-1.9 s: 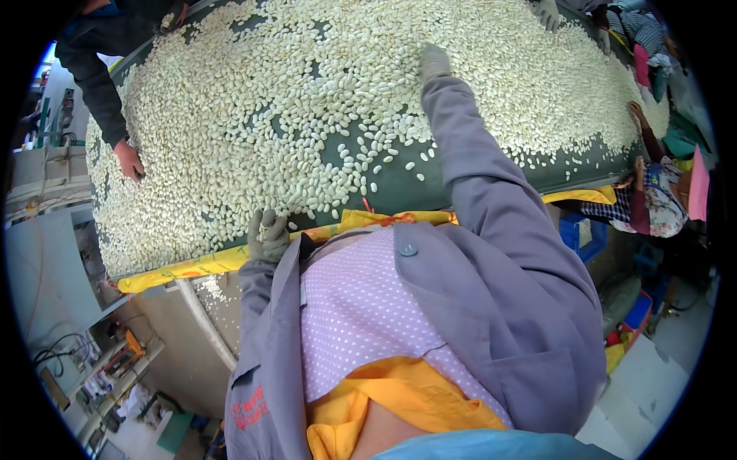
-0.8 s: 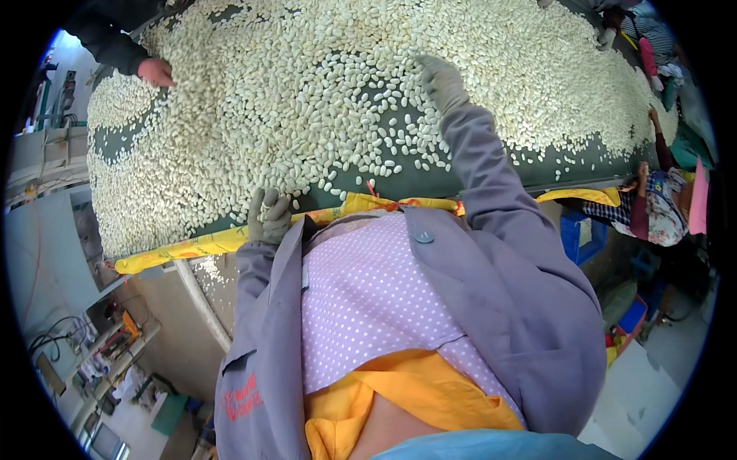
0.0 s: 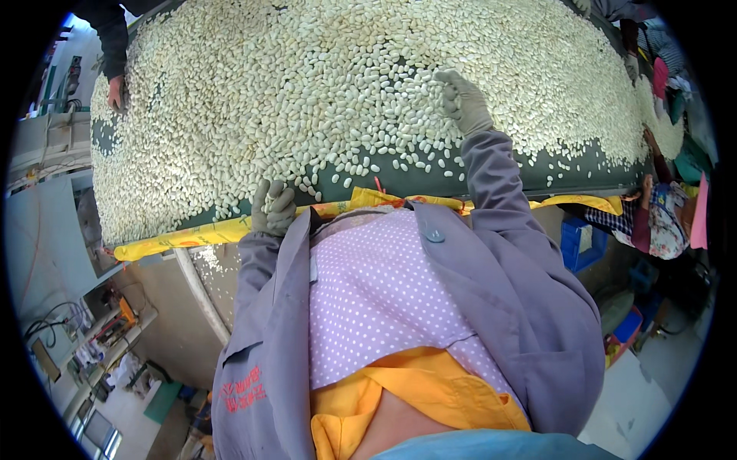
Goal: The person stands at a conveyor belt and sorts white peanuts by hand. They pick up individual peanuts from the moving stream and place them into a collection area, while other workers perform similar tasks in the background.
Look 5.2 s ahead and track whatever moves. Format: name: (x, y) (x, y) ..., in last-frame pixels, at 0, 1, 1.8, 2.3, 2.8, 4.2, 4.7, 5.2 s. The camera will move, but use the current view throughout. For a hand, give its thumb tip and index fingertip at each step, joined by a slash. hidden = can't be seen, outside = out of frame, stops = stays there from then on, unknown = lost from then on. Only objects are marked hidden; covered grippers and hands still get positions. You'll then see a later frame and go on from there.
handful of white peanuts: (268, 204) (307, 198) (341, 192) (360, 192) (385, 187) (440, 185) (462, 183) (480, 182)
small bunch of white peanuts: (457, 100) (448, 68) hidden hidden hidden hidden hidden (489, 82)
left hand: (265, 178)/(270, 196) (303, 174)/(309, 191) (335, 171)/(342, 187) (356, 167)/(363, 185) (379, 164)/(390, 180) (434, 163)/(443, 180) (457, 161)/(467, 177) (473, 160)/(487, 174)
right hand: (451, 79)/(440, 79) (437, 44)/(431, 52) (471, 74)/(460, 67) (460, 72)/(454, 75) (436, 67)/(435, 68) (435, 75)/(429, 76) (440, 72)/(435, 72) (476, 69)/(469, 75)

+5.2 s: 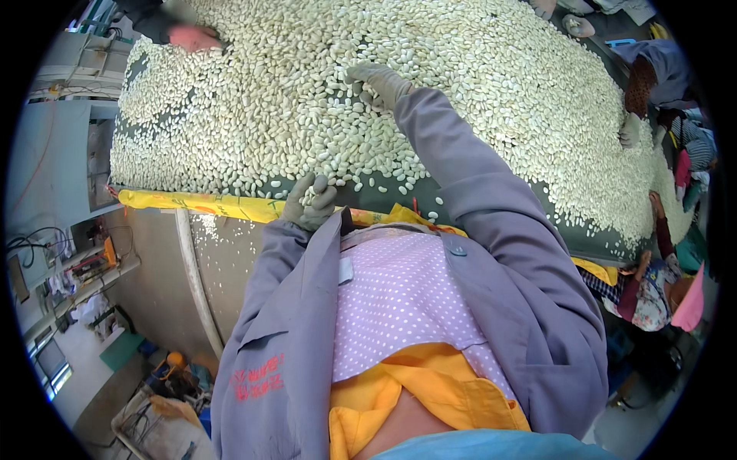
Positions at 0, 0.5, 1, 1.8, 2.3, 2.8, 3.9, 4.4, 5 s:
handful of white peanuts: (307, 197) (329, 199) (352, 202) (384, 208) (403, 211) (458, 203) (476, 220) (492, 223) (503, 227)
small bunch of white peanuts: (371, 91) (383, 91) (396, 91) (480, 117) (523, 136) hidden hidden hidden hidden
left hand: (310, 173)/(316, 189) (329, 175)/(337, 193) (353, 179)/(361, 196) (385, 184)/(390, 201) (406, 186)/(407, 204) (460, 180)/(472, 191) (474, 199)/(485, 204) (492, 205)/(500, 211) (504, 205)/(508, 216)
right hand: (350, 75)/(349, 83) (334, 90)/(339, 91) (375, 79)/(367, 84) (385, 124)/(381, 116) (523, 117)/(514, 118) (507, 121)/(494, 120) (544, 122)/(541, 116) (535, 125)/(531, 119) (561, 114)/(554, 113)

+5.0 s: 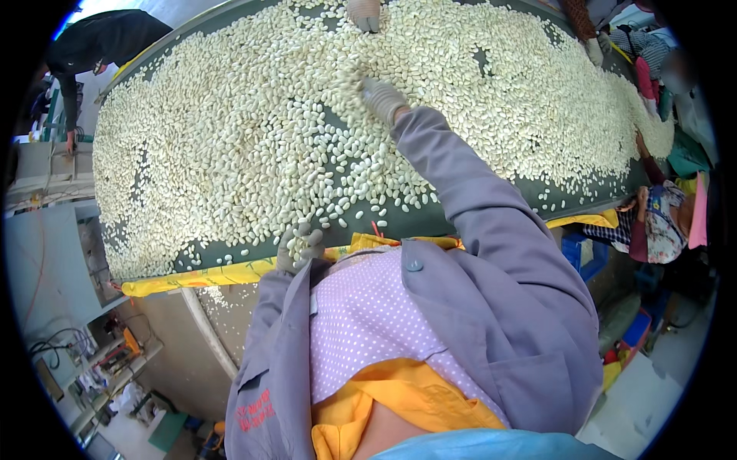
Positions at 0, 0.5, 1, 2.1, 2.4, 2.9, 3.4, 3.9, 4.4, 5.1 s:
handful of white peanuts: (297, 247) (318, 244) (341, 238) (383, 234) (395, 232) (412, 227) (432, 224) (444, 222) (465, 218) (484, 218)
small bunch of white peanuts: hidden hidden hidden hidden (382, 102) (410, 95) (438, 88) (466, 83) hidden hidden
left hand: (292, 225)/(298, 234) (314, 225)/(322, 235) (335, 218)/(345, 226) (378, 213)/(389, 222) (389, 211)/(401, 220) (405, 207)/(415, 216) (427, 206)/(438, 213) (439, 202)/(449, 213) (460, 198)/(470, 208) (479, 197)/(490, 203)
right hand: (367, 82)/(364, 87) (369, 48)/(371, 48) (353, 76)/(355, 80) (365, 81)/(364, 78) (376, 90)/(372, 93) (418, 103)/(413, 104) (420, 54)/(422, 59) (452, 71)/(449, 80) (438, 131)/(433, 126) (539, 98)/(530, 96)

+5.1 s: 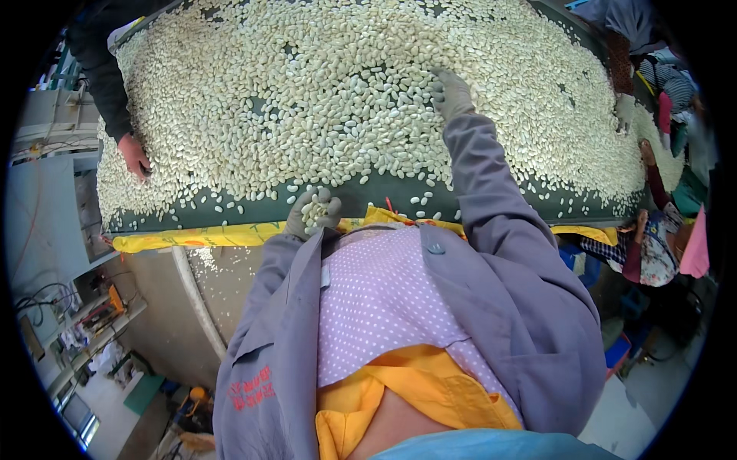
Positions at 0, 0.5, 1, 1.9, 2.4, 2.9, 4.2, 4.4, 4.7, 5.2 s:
handful of white peanuts: (312, 213) (332, 210) (353, 209) (395, 210) (414, 209) (431, 209) (475, 211) (479, 210) (489, 209) (488, 212)
small bunch of white peanuts: hidden hidden hidden (407, 155) (433, 127) hidden hidden (527, 96) hidden hidden
left hand: (311, 189)/(322, 197) (329, 187)/(341, 194) (349, 186)/(363, 191) (390, 184)/(405, 191) (410, 186)/(426, 193) (428, 186)/(441, 194) (473, 186)/(480, 199) (478, 188)/(484, 202) (492, 193)/(496, 201) (482, 196)/(485, 200)
right hand: (437, 73)/(431, 71) (382, 98)/(381, 100) (378, 86)/(376, 84) (386, 144)/(375, 142) (421, 112)/(420, 122) (456, 102)/(447, 102) (453, 66)/(445, 71) (526, 71)/(515, 72) (516, 83)/(512, 80) (514, 31)/(510, 29)

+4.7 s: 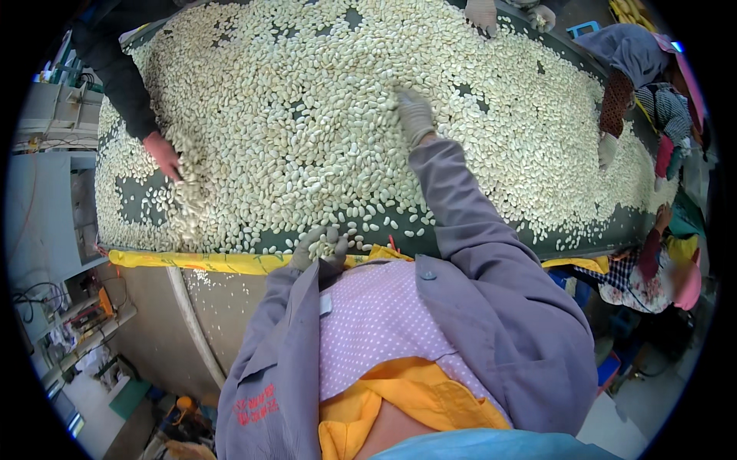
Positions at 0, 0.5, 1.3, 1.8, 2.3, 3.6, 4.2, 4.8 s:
handful of white peanuts: (321, 250) (340, 251) (373, 248) (391, 247) (409, 246) (461, 242) (469, 240) (517, 207)
small bunch of white peanuts: hidden hidden hidden (448, 93) hidden hidden hidden (552, 171)
left hand: (327, 231)/(332, 239) (335, 233)/(334, 238) (371, 230)/(378, 244) (391, 227)/(397, 241) (416, 235)/(419, 241) (461, 221)/(473, 226) (461, 223)/(479, 229) (515, 184)/(527, 190)
right hand: (388, 96)/(389, 93) (380, 35)/(383, 35) (401, 44)/(401, 50) (441, 72)/(428, 74) (419, 164)/(407, 164) (505, 174)/(500, 169) (517, 134)/(507, 131) (555, 154)/(546, 153)

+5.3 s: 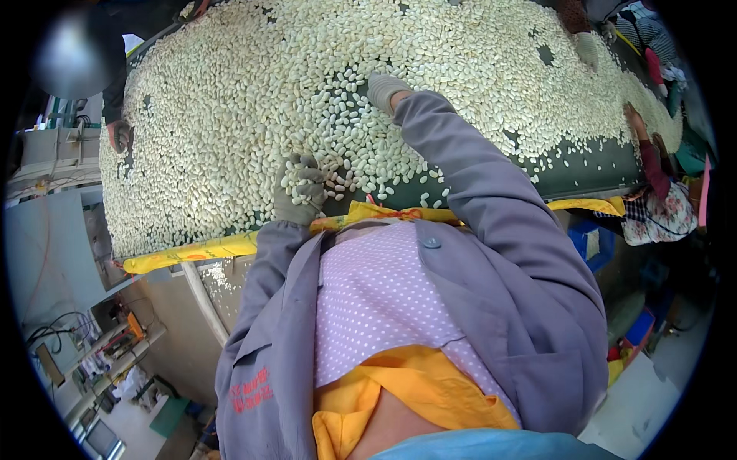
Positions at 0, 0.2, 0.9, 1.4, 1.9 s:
handful of white peanuts: (295, 182) (310, 175) (439, 190) (512, 202) hidden
left hand: (286, 157)/(291, 157) (301, 151)/(306, 148) (426, 93)/(402, 66) (513, 158)/(514, 120) (494, 31)/outside
right hand: (373, 82)/(376, 82) (385, 96)/(389, 93) (417, 91)/(405, 71) (528, 189)/(522, 176) (567, 270)/(567, 266)

